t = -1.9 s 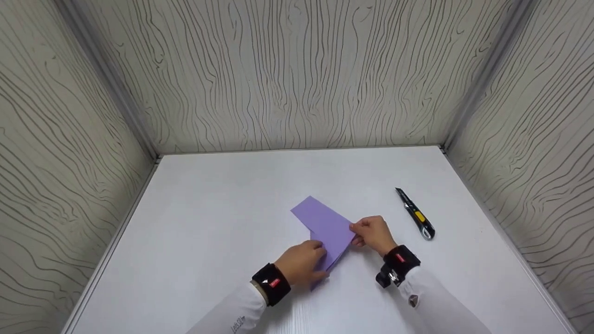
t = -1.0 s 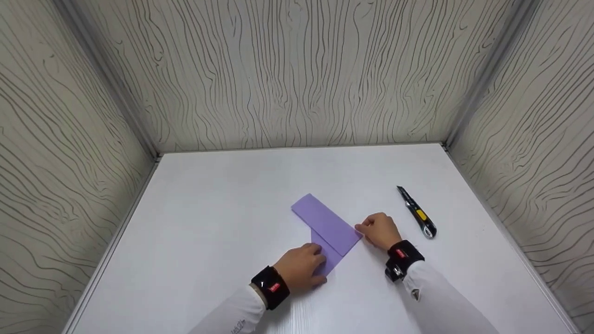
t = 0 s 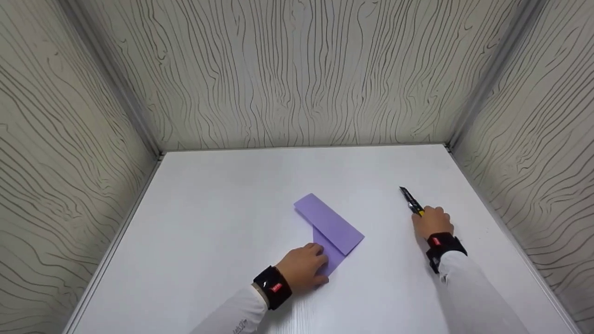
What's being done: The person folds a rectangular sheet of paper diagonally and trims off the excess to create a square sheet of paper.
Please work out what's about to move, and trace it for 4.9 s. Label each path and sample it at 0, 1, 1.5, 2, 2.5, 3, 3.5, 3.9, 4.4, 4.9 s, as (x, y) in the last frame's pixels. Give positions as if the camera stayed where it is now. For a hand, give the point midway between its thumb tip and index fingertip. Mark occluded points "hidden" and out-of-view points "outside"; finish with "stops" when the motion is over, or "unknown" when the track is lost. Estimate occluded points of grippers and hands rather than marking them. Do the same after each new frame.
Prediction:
black and yellow utility knife: (417, 208) (406, 207) (378, 228) (362, 259) (371, 253) (376, 248) stops
left hand: (332, 280) (332, 279) (332, 279) (331, 279) (332, 279) (328, 278) (324, 276) (343, 263) (340, 265) (337, 266)
right hand: (426, 225) (416, 222) (386, 243) (373, 273) (381, 267) (387, 262) stops

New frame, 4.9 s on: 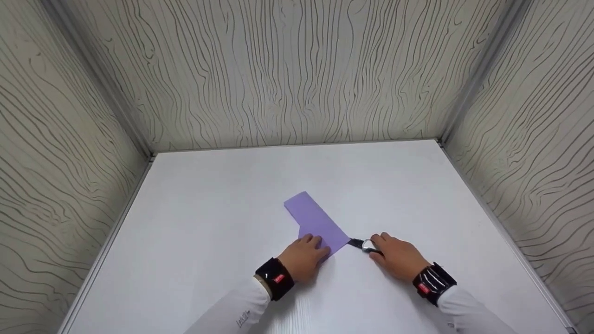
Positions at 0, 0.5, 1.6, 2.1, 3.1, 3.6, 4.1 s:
black and yellow utility knife: (368, 245) (360, 250) (356, 254) (356, 253) (353, 248) (352, 247) (349, 245)
left hand: (332, 264) (323, 268) (322, 251) stops
right hand: (378, 257) (371, 260) (368, 267) (368, 265) (365, 261) (363, 259) (360, 258)

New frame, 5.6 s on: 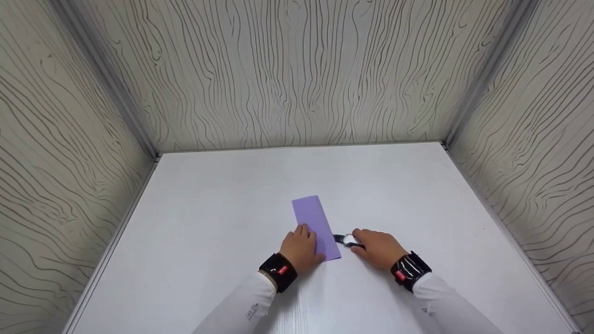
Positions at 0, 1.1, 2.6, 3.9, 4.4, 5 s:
black and yellow utility knife: (349, 240) (348, 236) (345, 231) (345, 227) (343, 224) (342, 221)
right hand: (361, 254) (360, 249) (357, 244) (356, 240) (354, 237) (353, 235)

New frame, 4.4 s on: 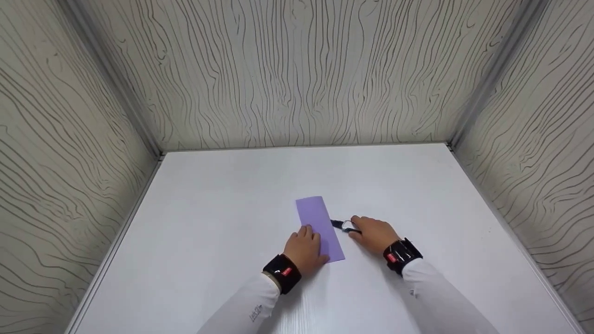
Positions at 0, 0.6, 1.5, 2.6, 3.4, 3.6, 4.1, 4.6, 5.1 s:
purple paper sheet: (320, 227) (320, 227) (320, 228) (323, 243) stops

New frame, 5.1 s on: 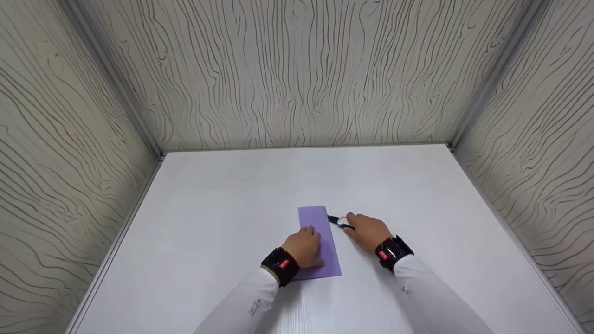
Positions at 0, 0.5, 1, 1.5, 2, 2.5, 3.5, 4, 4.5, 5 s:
black and yellow utility knife: (343, 222) (342, 220) (341, 219) (341, 217) (342, 215) (343, 213) (399, 208) (409, 213) (419, 221) (418, 220)
right hand: (354, 235) (355, 234) (353, 233) (352, 232) (352, 230) (354, 229) (408, 225) (413, 227) (425, 226) (398, 216)

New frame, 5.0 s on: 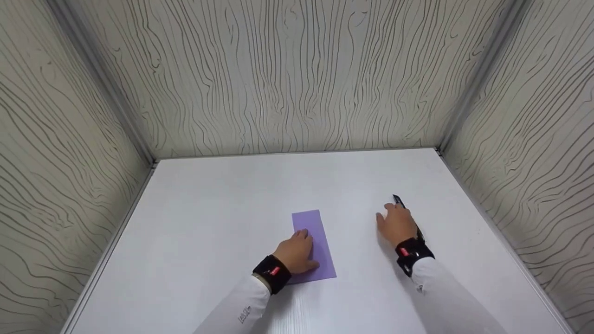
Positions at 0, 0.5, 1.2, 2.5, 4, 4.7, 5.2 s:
purple paper sheet: (317, 247) (309, 252) (298, 247) (304, 231) (306, 232) (314, 230) (314, 231)
purple paper strip: hidden hidden (311, 233) (314, 265) (363, 220) stops
left hand: (320, 259) (307, 271) (306, 276) (300, 264) (300, 258) (309, 264) (312, 265)
right hand: (389, 218) (331, 238) (315, 265) (321, 282) (359, 247) (339, 244) (337, 243)

